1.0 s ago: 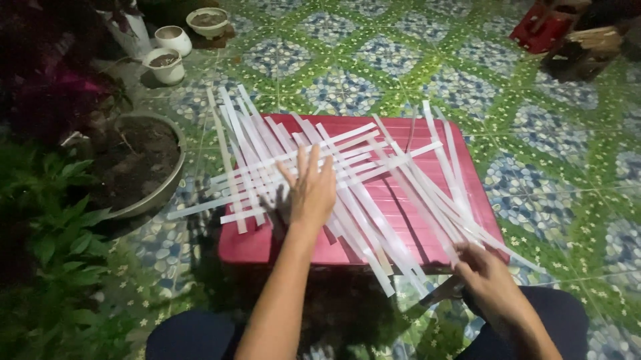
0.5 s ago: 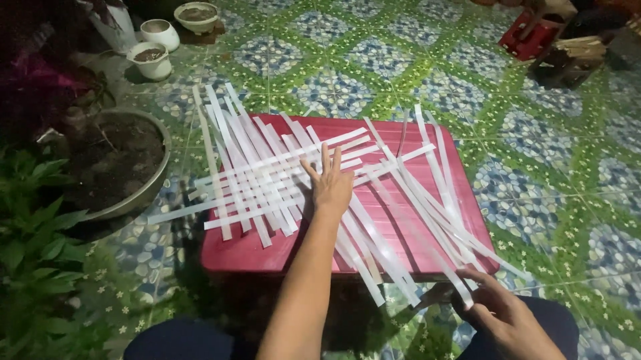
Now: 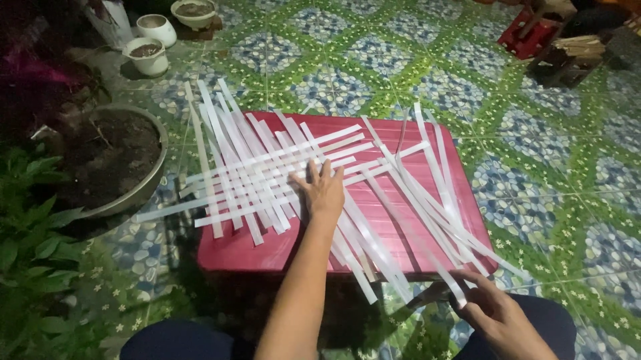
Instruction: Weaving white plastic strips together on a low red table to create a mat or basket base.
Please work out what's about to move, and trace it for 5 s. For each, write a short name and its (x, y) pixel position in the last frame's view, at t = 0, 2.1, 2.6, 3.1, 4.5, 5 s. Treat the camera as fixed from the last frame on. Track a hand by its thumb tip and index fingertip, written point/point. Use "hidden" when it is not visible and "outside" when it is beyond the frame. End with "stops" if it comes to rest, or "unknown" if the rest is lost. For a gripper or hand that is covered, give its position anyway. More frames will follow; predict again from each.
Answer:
bunch of loose white plastic strips: (434, 207) (438, 194) (436, 196) (440, 203) stops
right hand: (462, 296)/(452, 270) (410, 214)/(452, 187) (420, 219)/(449, 199) (388, 209)/(404, 189) (361, 234)/(362, 215) (336, 257)/(325, 226)

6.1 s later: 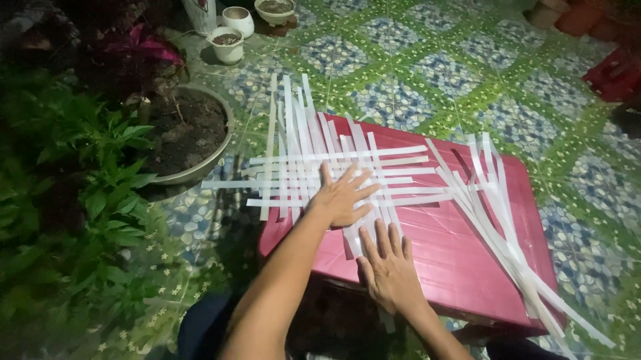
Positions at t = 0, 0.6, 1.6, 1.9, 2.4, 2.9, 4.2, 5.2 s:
left hand: (374, 204)/(381, 184) (387, 188)/(403, 176) (392, 207)/(405, 181) (386, 190)/(397, 179) (392, 186)/(401, 170) (333, 155)/(329, 138) (362, 187)/(375, 171) (363, 195)/(374, 176)
right hand: (361, 260)/(362, 228) (361, 260)/(362, 228) (362, 255)/(362, 224) (362, 255)/(362, 224) (363, 255)/(362, 223) (361, 252)/(361, 221) (361, 248)/(360, 217) (360, 242)/(359, 209)

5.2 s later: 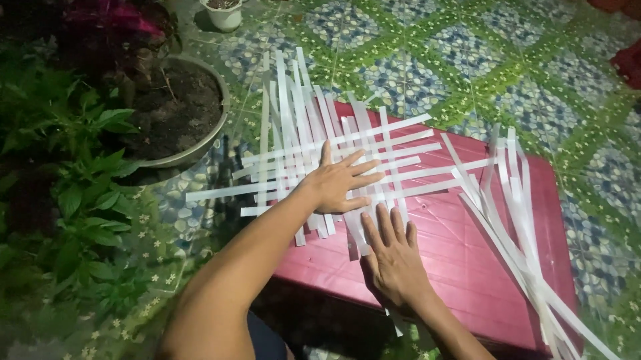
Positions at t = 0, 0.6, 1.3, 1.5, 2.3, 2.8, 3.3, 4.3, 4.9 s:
left hand: (370, 199)/(384, 175) (368, 201)/(380, 177) (369, 206)/(384, 179) (369, 209)/(385, 181) (369, 204)/(382, 181) (370, 202)/(380, 183) (370, 201)/(357, 190) (372, 206)/(364, 197) (336, 168)/(337, 147)
right hand: (365, 250)/(365, 213) (381, 269)/(387, 219) (387, 301)/(386, 259) (389, 305)/(386, 261) (387, 178)/(386, 171) (392, 174)/(388, 163) (358, 155)/(349, 133) (376, 165)/(362, 146) (361, 159)/(356, 146)

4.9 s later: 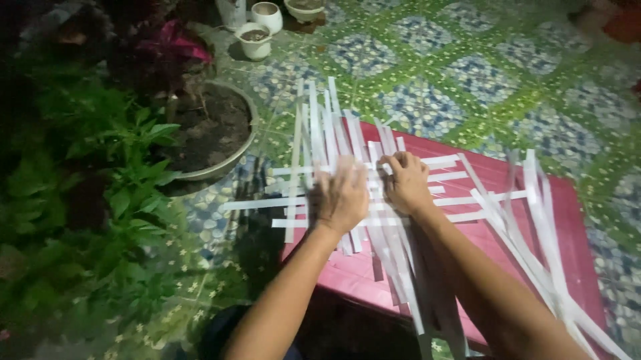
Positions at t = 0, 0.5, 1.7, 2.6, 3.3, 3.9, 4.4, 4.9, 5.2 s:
woven white plastic strip mat: (359, 194) (361, 193) (376, 205) (376, 208) (379, 208) stops
left hand: (364, 183)/(366, 163) (365, 184)/(322, 160) (374, 194)/(348, 172) (369, 190)/(347, 175) (363, 188)/(348, 180) (362, 187)/(348, 177) (389, 193)/(349, 177) (369, 233)/(349, 181) (381, 249)/(350, 181)
right hand: (386, 177)/(381, 164) (384, 176)/(383, 163) (403, 193)/(404, 178) (406, 194)/(406, 180) (394, 216)/(407, 172) (405, 248)/(407, 188) (406, 242)/(406, 188) stops

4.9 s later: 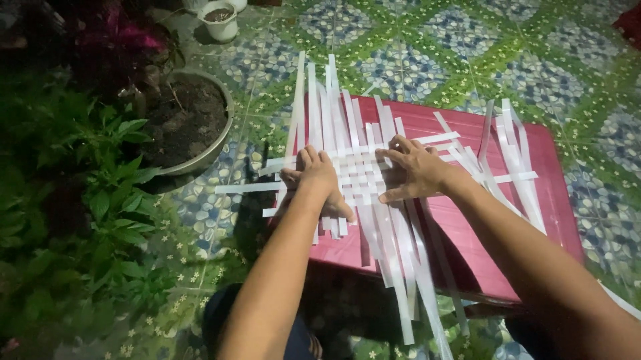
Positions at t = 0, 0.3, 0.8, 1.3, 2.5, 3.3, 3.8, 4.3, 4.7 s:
left hand: (348, 203)/(323, 154) (359, 217)/(324, 154) (345, 200)/(321, 153) (352, 213)/(320, 155) (343, 206)/(323, 151) (331, 180)/(321, 154) (328, 180)/(323, 150) (373, 202)/(357, 173) (262, 297)/(264, 279)
right hand: (381, 204)/(380, 155) (384, 206)/(379, 157) (383, 207)/(380, 158) (384, 203)/(382, 159) (383, 205)/(381, 153) (382, 203)/(379, 153) (385, 199)/(380, 154) (388, 197)/(381, 152) (373, 172)/(368, 134)

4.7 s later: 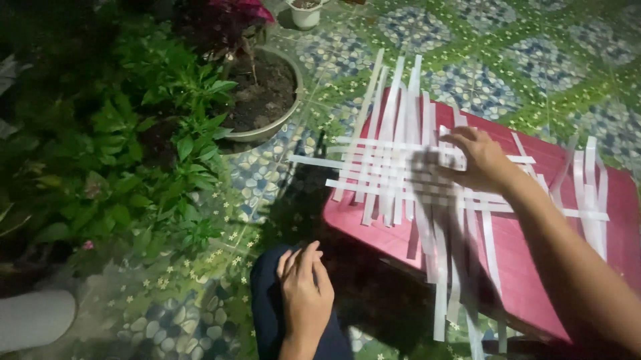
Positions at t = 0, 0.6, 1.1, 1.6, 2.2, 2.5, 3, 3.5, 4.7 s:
left hand: (314, 259)/(319, 244) (313, 273)/(314, 263) (314, 274)/(315, 265) (323, 260)/(307, 239) (324, 266)/(313, 254) (325, 268)/(313, 253) (324, 269)/(314, 256) (326, 270)/(317, 257) (323, 274)/(317, 263)
right hand: (436, 175)/(440, 138) (340, 198)/(340, 164) (345, 197)/(342, 178) (345, 201)/(337, 181) (352, 197)/(345, 186) (355, 198)/(348, 182) (372, 181)/(366, 173) (348, 230)/(360, 213) (368, 250)/(365, 226)

